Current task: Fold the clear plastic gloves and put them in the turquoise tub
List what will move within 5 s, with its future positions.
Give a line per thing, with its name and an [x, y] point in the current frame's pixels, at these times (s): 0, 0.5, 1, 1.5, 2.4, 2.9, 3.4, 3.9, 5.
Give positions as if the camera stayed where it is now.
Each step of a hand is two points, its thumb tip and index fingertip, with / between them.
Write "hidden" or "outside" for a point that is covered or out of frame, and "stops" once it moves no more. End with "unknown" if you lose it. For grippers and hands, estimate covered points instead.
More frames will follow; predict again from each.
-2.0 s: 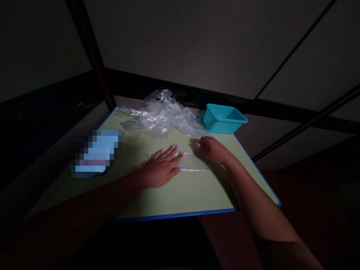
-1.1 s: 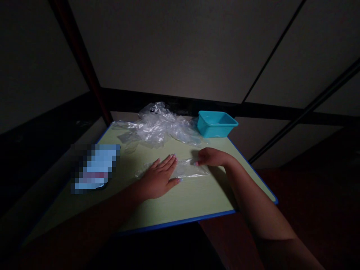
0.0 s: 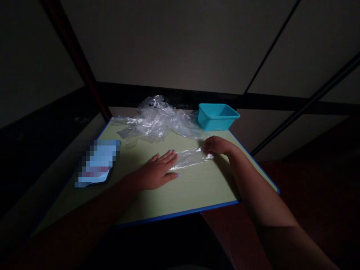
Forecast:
clear plastic glove: [181, 160] [184, 159] [185, 159] [186, 157] [184, 156] [183, 154] [170, 157] [168, 157] [163, 159]
left hand: [177, 174]/[179, 158] [177, 178]/[184, 164] unknown
right hand: [203, 149]/[205, 151] [207, 153]/[211, 154] [203, 151]/[208, 152] [198, 143]/[204, 145] [190, 139]/[191, 146] [190, 137]/[186, 147] [185, 156]/[181, 152] [182, 173]/[173, 149] [179, 162]/[170, 145]

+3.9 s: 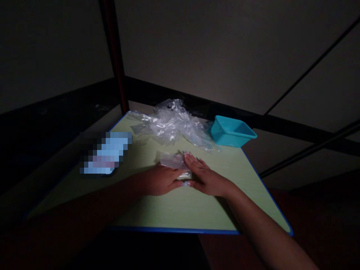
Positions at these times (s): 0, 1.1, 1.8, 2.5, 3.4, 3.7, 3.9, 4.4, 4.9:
left hand: [183, 184]/[190, 171] [161, 132]/[167, 145] [170, 151]/[166, 150] [172, 149]/[169, 142] [174, 144]/[171, 143] [174, 146]/[171, 145] [176, 145]/[172, 146] [173, 157]/[174, 149] [172, 163]/[174, 155]
right hand: [187, 183]/[183, 156] [186, 171]/[181, 151] [185, 173]/[176, 157] [184, 173]/[177, 156] [184, 175]/[181, 152] [187, 172]/[180, 154] [187, 173]/[178, 155] [186, 175]/[171, 164] [187, 176]/[180, 152]

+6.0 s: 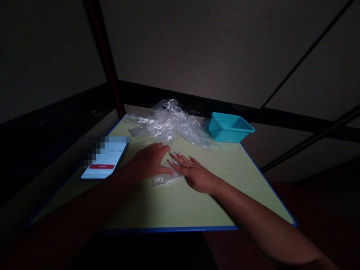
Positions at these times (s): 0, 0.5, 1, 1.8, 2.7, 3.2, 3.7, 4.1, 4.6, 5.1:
clear plastic glove: [169, 174] [174, 171] [177, 170] [178, 171] [182, 176] [183, 174] [184, 168] [183, 170] stops
left hand: [172, 173]/[171, 154] [178, 180]/[179, 154] [178, 182]/[179, 156] [178, 186]/[180, 154] [183, 193]/[193, 170] [186, 194]/[190, 168] [184, 206]/[192, 176] [184, 207]/[193, 178] [184, 208]/[194, 178] [180, 170]/[188, 156]
right hand: [190, 176]/[170, 163] [188, 177]/[174, 161] [187, 179]/[177, 163] [194, 190]/[185, 178] [198, 194]/[187, 186] [198, 185]/[187, 177] [196, 178]/[186, 170] [192, 178]/[185, 167] [195, 178]/[186, 166] [201, 184]/[192, 180]

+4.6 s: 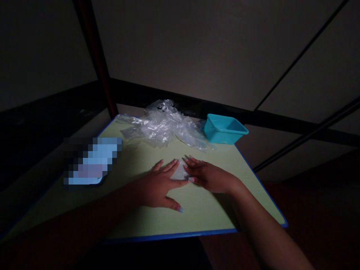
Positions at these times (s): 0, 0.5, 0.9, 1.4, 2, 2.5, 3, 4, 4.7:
clear plastic glove: [178, 173] [177, 175] [176, 177] [169, 180] [175, 180] [179, 179] [178, 171] [179, 169] [181, 170]
left hand: [179, 212]/[190, 180] [175, 172]/[184, 158] [173, 188]/[179, 163] [169, 198]/[173, 158] [180, 186]/[183, 185] [178, 186]/[182, 180] [178, 185]/[183, 160] [178, 169]/[178, 170] [174, 168]/[173, 160]
right hand: [191, 181]/[182, 168] [197, 187]/[187, 183] [186, 175]/[178, 157] [177, 186]/[174, 161] [198, 150]/[190, 153] [191, 156]/[182, 160] [193, 158]/[183, 158] [194, 157]/[192, 161] [189, 157]/[194, 163]

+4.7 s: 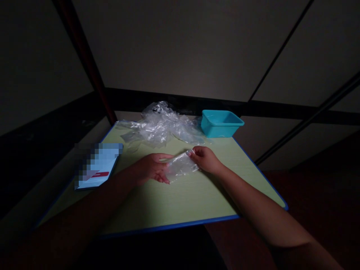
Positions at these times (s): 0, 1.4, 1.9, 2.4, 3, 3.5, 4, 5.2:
left hand: [173, 165]/[172, 158] [181, 182]/[184, 174] [181, 182]/[185, 174] [181, 183]/[185, 174] [180, 182]/[182, 175] [180, 181]/[185, 174] [180, 181]/[187, 174] [176, 178]/[183, 170]
right hand: [187, 153]/[193, 159] [190, 154]/[194, 161] [187, 157]/[192, 159] [179, 160]/[185, 163] [182, 161]/[181, 162] [182, 179]/[177, 164] [182, 177]/[178, 158] [183, 170]/[176, 155]

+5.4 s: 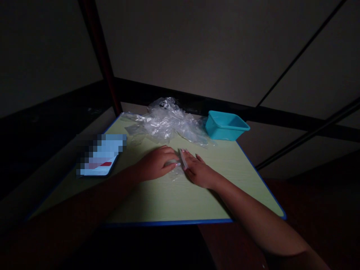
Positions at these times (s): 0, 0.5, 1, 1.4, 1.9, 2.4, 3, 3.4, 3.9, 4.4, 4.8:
left hand: [176, 164]/[179, 163] [171, 169]/[174, 162] [170, 171]/[169, 156] [170, 169]/[169, 154] [170, 174]/[170, 155] [167, 170]/[169, 149] [165, 172]/[168, 146] [169, 164]/[169, 149] [167, 154]/[163, 158] [166, 158]/[165, 160] [164, 158]/[164, 159]
right hand: [185, 170]/[180, 151] [189, 172]/[177, 153] [189, 171]/[171, 159] [187, 172]/[167, 161] [187, 173]/[167, 164] [188, 173]/[167, 165] [186, 173]/[165, 164] [185, 174]/[166, 165] [183, 174]/[169, 160] [182, 175]/[169, 161] [174, 184]/[169, 160]

